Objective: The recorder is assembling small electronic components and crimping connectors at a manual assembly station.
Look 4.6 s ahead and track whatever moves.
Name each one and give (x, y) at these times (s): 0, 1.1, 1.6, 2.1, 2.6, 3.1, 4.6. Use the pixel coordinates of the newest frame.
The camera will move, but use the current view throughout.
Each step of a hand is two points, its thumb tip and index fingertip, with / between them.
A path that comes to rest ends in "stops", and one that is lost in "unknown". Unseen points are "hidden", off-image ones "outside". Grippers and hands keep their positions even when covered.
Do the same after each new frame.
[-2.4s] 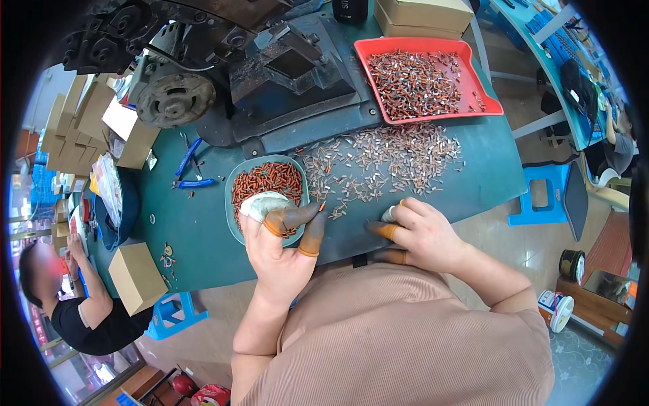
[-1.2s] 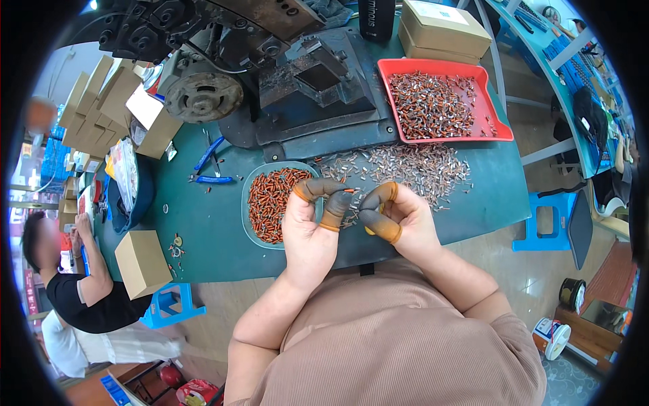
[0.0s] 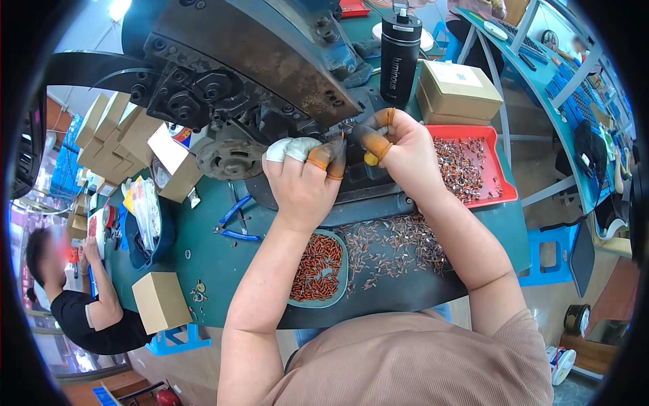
left hand: (337, 151)/(329, 147) (345, 152)/(337, 143) (339, 209)/(333, 193) (267, 289)/(255, 277) (266, 278)/(254, 269) (267, 281)/(257, 271) (304, 271)/(299, 264)
right hand: (358, 135)/(363, 128) (359, 138)/(364, 133) (398, 169)/(402, 160) (456, 266)/(460, 255) (461, 245)/(467, 232) (462, 242)/(466, 229) (367, 264)/(361, 254)

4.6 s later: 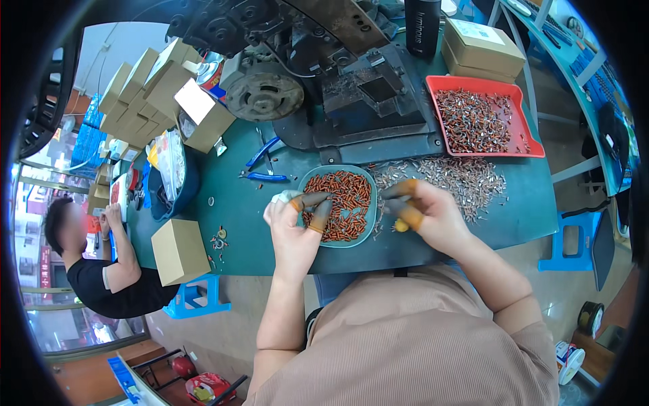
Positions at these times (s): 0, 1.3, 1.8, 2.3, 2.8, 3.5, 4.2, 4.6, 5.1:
small copper-colored component: hidden (357, 213) (363, 218) (367, 221) (386, 217) (371, 75) (372, 65) stops
small metal terminal: hidden hidden hidden hidden (422, 217) (376, 67) (376, 65) (378, 64) hidden
left hand: (330, 210)/(325, 202) (357, 228)/(349, 218) (360, 227)/(348, 217) (365, 231)/(355, 218) (381, 227)/(373, 216) (366, 91)/(357, 83) (369, 87)/(363, 77) (370, 86)/(363, 78) (366, 96)/(359, 85)
right hand: (395, 203)/(389, 193) (436, 238)/(436, 225) (434, 257)/(433, 243) (436, 253)/(437, 235) (431, 226)/(438, 215) (390, 72)/(395, 67) (386, 74)/(391, 70) (385, 74)/(391, 70) (379, 75)/(384, 68)

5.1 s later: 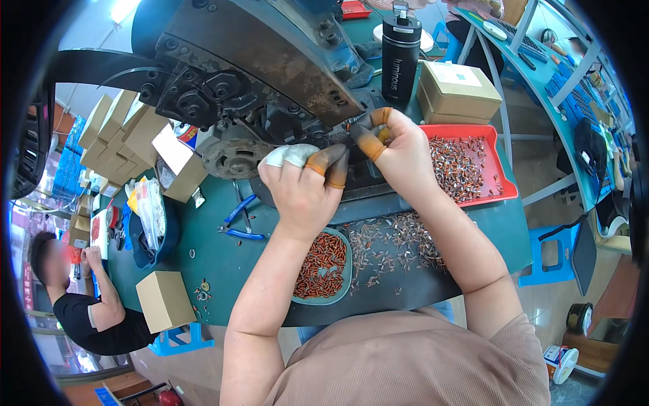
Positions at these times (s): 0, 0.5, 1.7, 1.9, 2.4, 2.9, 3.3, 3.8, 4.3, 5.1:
small copper-colored component: hidden hidden hidden hidden hidden hidden (337, 253) (364, 277) (382, 282) (381, 253)
left hand: (341, 159)/(334, 152) (307, 220)/(302, 214) (316, 253)/(308, 242) (311, 259)/(308, 251) (308, 272)/(304, 261) (302, 274)/(298, 261) (335, 268)/(326, 254) (361, 282)/(352, 272) (377, 288)/(372, 280) (376, 258)/(372, 248)
right hand: (354, 136)/(359, 127) (351, 131)/(357, 125) (432, 188)/(436, 169) (388, 229)/(382, 212) (315, 270)/(315, 264) (310, 265)/(309, 261) (344, 254)/(345, 254) (409, 300)/(406, 289) (422, 316)/(420, 306) (391, 274)/(394, 265)

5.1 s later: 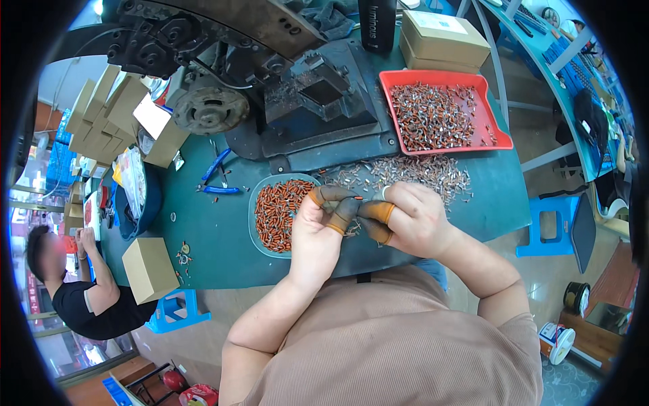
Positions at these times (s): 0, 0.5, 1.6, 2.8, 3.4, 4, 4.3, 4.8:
small copper-colored component: (358, 198) (312, 87) (322, 67) hidden hidden hidden hidden hidden
left hand: (353, 204)/(348, 193) (306, 102)/(302, 93) (317, 95)/(308, 84) (298, 182)/(287, 161) (284, 211)/(280, 205) (295, 222)/(285, 205) (307, 214)/(298, 199) (332, 235)/(332, 218)
right hand: (372, 223)/(373, 212) (346, 86)/(358, 74) unknown

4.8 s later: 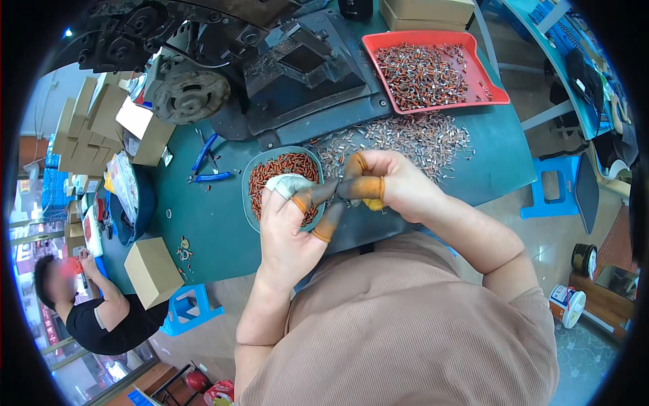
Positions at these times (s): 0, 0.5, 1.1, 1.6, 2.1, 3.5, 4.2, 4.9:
small copper-colored component: (338, 183) (319, 197) (320, 190) (291, 53) (297, 36) hidden hidden hidden
small metal terminal: hidden (381, 209) (381, 225) (297, 40) (299, 32) hidden hidden hidden
left hand: (331, 206)/(328, 188) (317, 209)/(305, 203) (316, 201)/(307, 193) (291, 72)/(277, 63) (295, 58)/(282, 53) (290, 58)/(276, 53) (295, 182)/(285, 165) (286, 179)/(282, 174)
right hand: (342, 189)/(348, 186) (404, 233)/(394, 213) (395, 232)/(396, 226) (308, 41)/(317, 28) (309, 40)/(316, 27) (301, 42)/(306, 35) (412, 98)/(410, 89) (354, 152)/(346, 140)

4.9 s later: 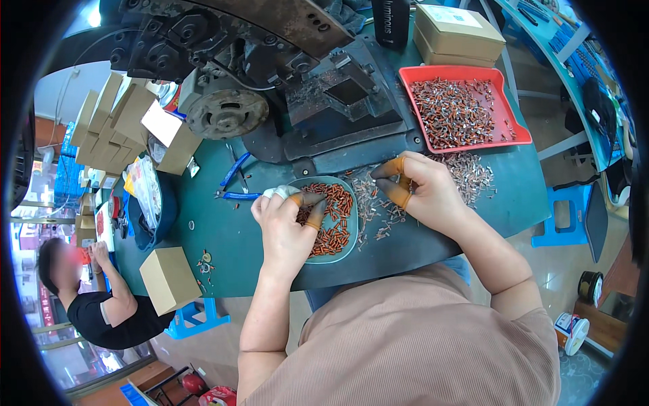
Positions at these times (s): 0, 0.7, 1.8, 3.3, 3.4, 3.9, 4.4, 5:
small copper-colored component: hidden hidden (353, 224) (346, 223) (344, 222) (346, 138) (339, 74) (343, 66)
left hand: (320, 206)/(316, 200) (345, 224)/(338, 202) (350, 234)/(342, 226) (343, 234)/(333, 224) (341, 234)/(331, 223) (340, 153)/(336, 144) (333, 90)/(320, 80) (338, 94)/(330, 85)
right hand: (388, 186)/(382, 175) (355, 206)/(355, 204) (415, 235)/(417, 223) (408, 232)/(414, 224) (408, 229)/(417, 221) (383, 96)/(390, 85) (366, 73)/(372, 62) (362, 74)/(372, 62)

